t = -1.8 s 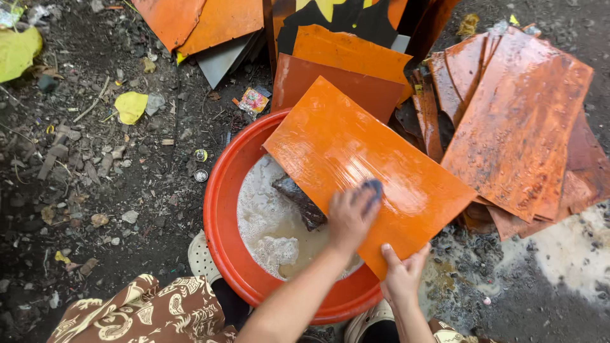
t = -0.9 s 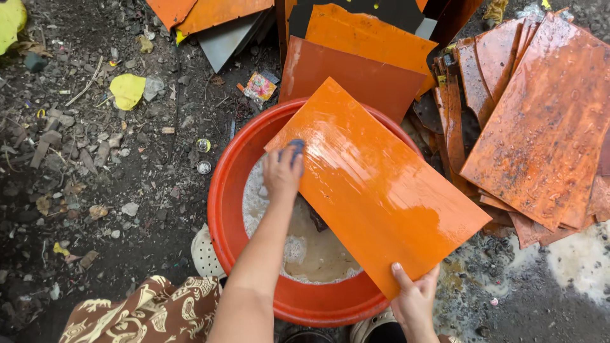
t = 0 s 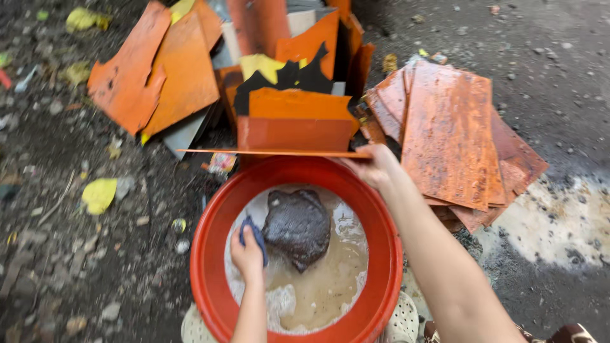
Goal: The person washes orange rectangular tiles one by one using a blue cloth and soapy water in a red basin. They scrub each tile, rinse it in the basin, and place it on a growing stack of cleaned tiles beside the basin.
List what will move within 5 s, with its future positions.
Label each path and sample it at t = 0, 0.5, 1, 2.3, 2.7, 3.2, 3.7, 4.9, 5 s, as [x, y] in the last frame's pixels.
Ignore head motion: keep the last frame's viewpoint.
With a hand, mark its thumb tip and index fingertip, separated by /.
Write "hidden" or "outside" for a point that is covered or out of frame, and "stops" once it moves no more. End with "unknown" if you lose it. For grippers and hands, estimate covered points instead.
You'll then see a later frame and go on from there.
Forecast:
stained orange rectangular tile: [446, 135] [446, 135] [454, 129] [361, 185] [312, 208] [308, 215] [306, 217] stops
blue cloth: [254, 238] [268, 242] [262, 254] [265, 236] [271, 241] [321, 224] [338, 293] [310, 205] [277, 226]
left hand: [245, 228]/[241, 227] [265, 231]/[259, 228] [260, 240]/[254, 236] [261, 224]/[258, 220] [269, 228]/[265, 224] [283, 243]/[272, 231] [248, 292]/[237, 289] [288, 260]/[267, 270] [285, 255]/[258, 266]
right hand: [358, 148]/[347, 147] [417, 186]/[411, 185] [417, 175]/[415, 178] [383, 263]/[386, 249] [401, 223]/[407, 212] [316, 242]/[333, 210] [354, 304]/[346, 292] [310, 221]/[308, 203] [295, 244]/[284, 229]

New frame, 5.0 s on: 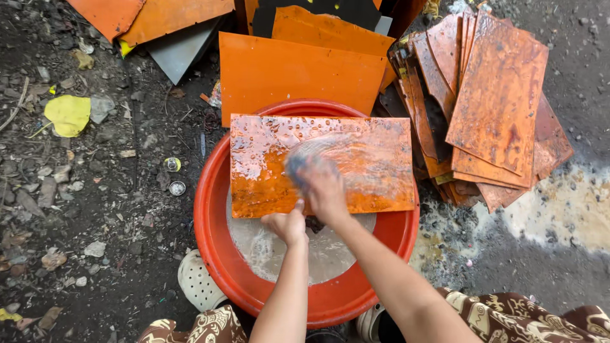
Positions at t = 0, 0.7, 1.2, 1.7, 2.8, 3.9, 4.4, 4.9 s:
blue cloth: [299, 170] [356, 181] [376, 167] [338, 122] [384, 162] [360, 165] [363, 125] [387, 134]
left hand: [299, 200]/[270, 209] [297, 199]/[271, 206] [297, 203]/[273, 210] [299, 197]/[272, 206] [292, 198]/[282, 200] [369, 200]/[333, 149] [370, 198]/[336, 147] [368, 199]/[338, 146]
right hand: [317, 190]/[307, 174] [362, 192]/[360, 172] [379, 182]/[378, 161] [341, 140]/[337, 123] [379, 180]/[383, 162] [360, 175]/[365, 162] [367, 139]/[366, 124] [382, 145]/[393, 129]

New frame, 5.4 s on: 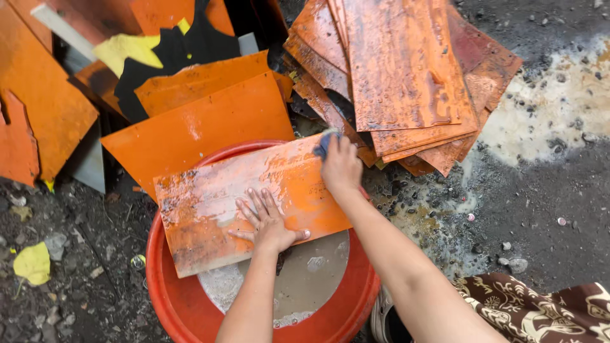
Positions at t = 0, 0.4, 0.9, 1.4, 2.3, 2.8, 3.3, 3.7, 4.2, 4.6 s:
blue cloth: [328, 144] [327, 175] [275, 140] [326, 148] [324, 216] [329, 221] [237, 236] [243, 227] [175, 224] [233, 191]
left hand: [309, 231]/[260, 185] [311, 230]/[262, 184] [311, 228]/[257, 190] [310, 225]/[258, 187] [309, 216]/[258, 181] [306, 223]/[303, 212] [193, 247]/[189, 248] [216, 236]/[198, 227] [207, 199]/[188, 188] [264, 175]/[256, 162]
right hand: [327, 156]/[335, 135] [329, 184]/[334, 161] [284, 159]/[282, 134] [327, 171]/[326, 151] [326, 225]/[325, 202] [337, 227]/[332, 216] [280, 206]/[269, 198] [284, 224]/[273, 201] [282, 224]/[284, 192] [282, 221]/[283, 191]

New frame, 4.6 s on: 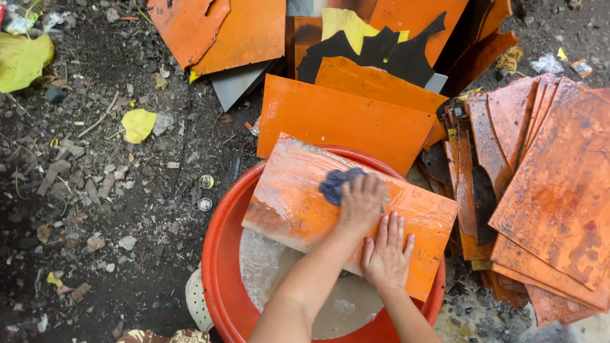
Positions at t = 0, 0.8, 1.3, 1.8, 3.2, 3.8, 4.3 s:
stained orange rectangular tile: [349, 214] [352, 217] [358, 212] [359, 212] [356, 204] [356, 204] [362, 203]
blue cloth: [341, 185] [281, 179] [284, 212] [292, 234] [310, 279] [348, 248] [358, 213]
left hand: [377, 191]/[378, 178] [310, 179]/[304, 169] [304, 216]/[302, 210] [314, 242]/[313, 236] [313, 301]/[318, 289] [335, 270]/[340, 244] [295, 218]/[280, 196]
right hand: [369, 239]/[389, 215] [376, 237]/[393, 215] [377, 236]/[395, 215] [379, 233]/[396, 213] [351, 303]/[355, 288] [369, 257]/[360, 243] [417, 215]/[419, 205]

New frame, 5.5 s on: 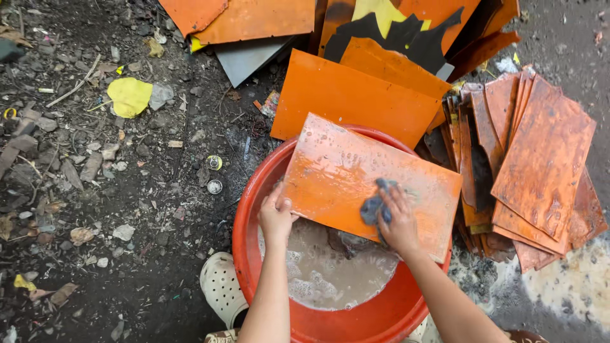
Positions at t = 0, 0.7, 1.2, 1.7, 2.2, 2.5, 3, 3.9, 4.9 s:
blue cloth: [379, 204] [341, 174] [345, 184] [402, 170] [297, 153] [308, 130] [365, 161] [313, 177] [372, 212]
left hand: [289, 201]/[284, 182] [309, 201]/[280, 173] [319, 203]/[276, 177] [322, 204]/[280, 177] [320, 201]/[279, 175] [322, 203]/[286, 175] [309, 200]/[285, 170] [303, 210]/[284, 176] [288, 197]/[282, 189]
right hand: [377, 207]/[379, 183] [340, 183]/[350, 159] [349, 193]/[358, 170] [401, 164]/[417, 147] [306, 161]/[301, 134] [313, 136]/[316, 110] [368, 160]/[378, 139] [316, 176]/[312, 153] [371, 220]/[369, 210]

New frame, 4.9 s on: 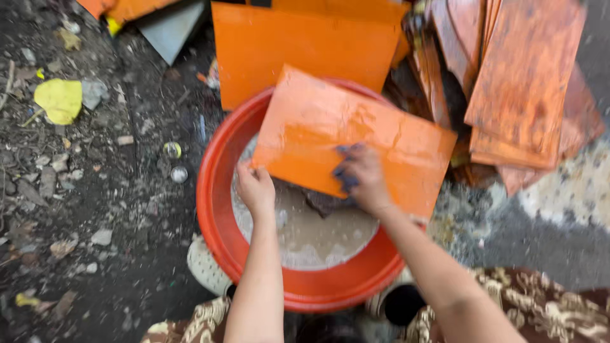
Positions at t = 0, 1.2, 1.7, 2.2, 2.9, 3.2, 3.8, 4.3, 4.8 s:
stained orange rectangular tile: [353, 145] [346, 145] [341, 152] [335, 152] [344, 142] [369, 87] [334, 130] [332, 138] [335, 137]
blue cloth: [347, 172] [410, 107] [400, 93] [399, 147] [367, 206] [373, 209] [387, 215] [337, 137] [357, 138]
left hand: [260, 167]/[252, 160] [360, 187]/[324, 132] [359, 186]/[320, 136] [357, 180]/[321, 129] [316, 203]/[336, 171] [303, 171]/[315, 140] [284, 143]/[281, 125] [329, 203]/[291, 143] [331, 200]/[292, 141]
right hand: [347, 180]/[343, 171] [395, 118]/[413, 90] [395, 102]/[407, 75] [390, 145]/[402, 123] [348, 231]/[355, 201] [349, 222]/[339, 209] [395, 222]/[387, 209] [333, 169]/[339, 142] [358, 154]/[356, 142]

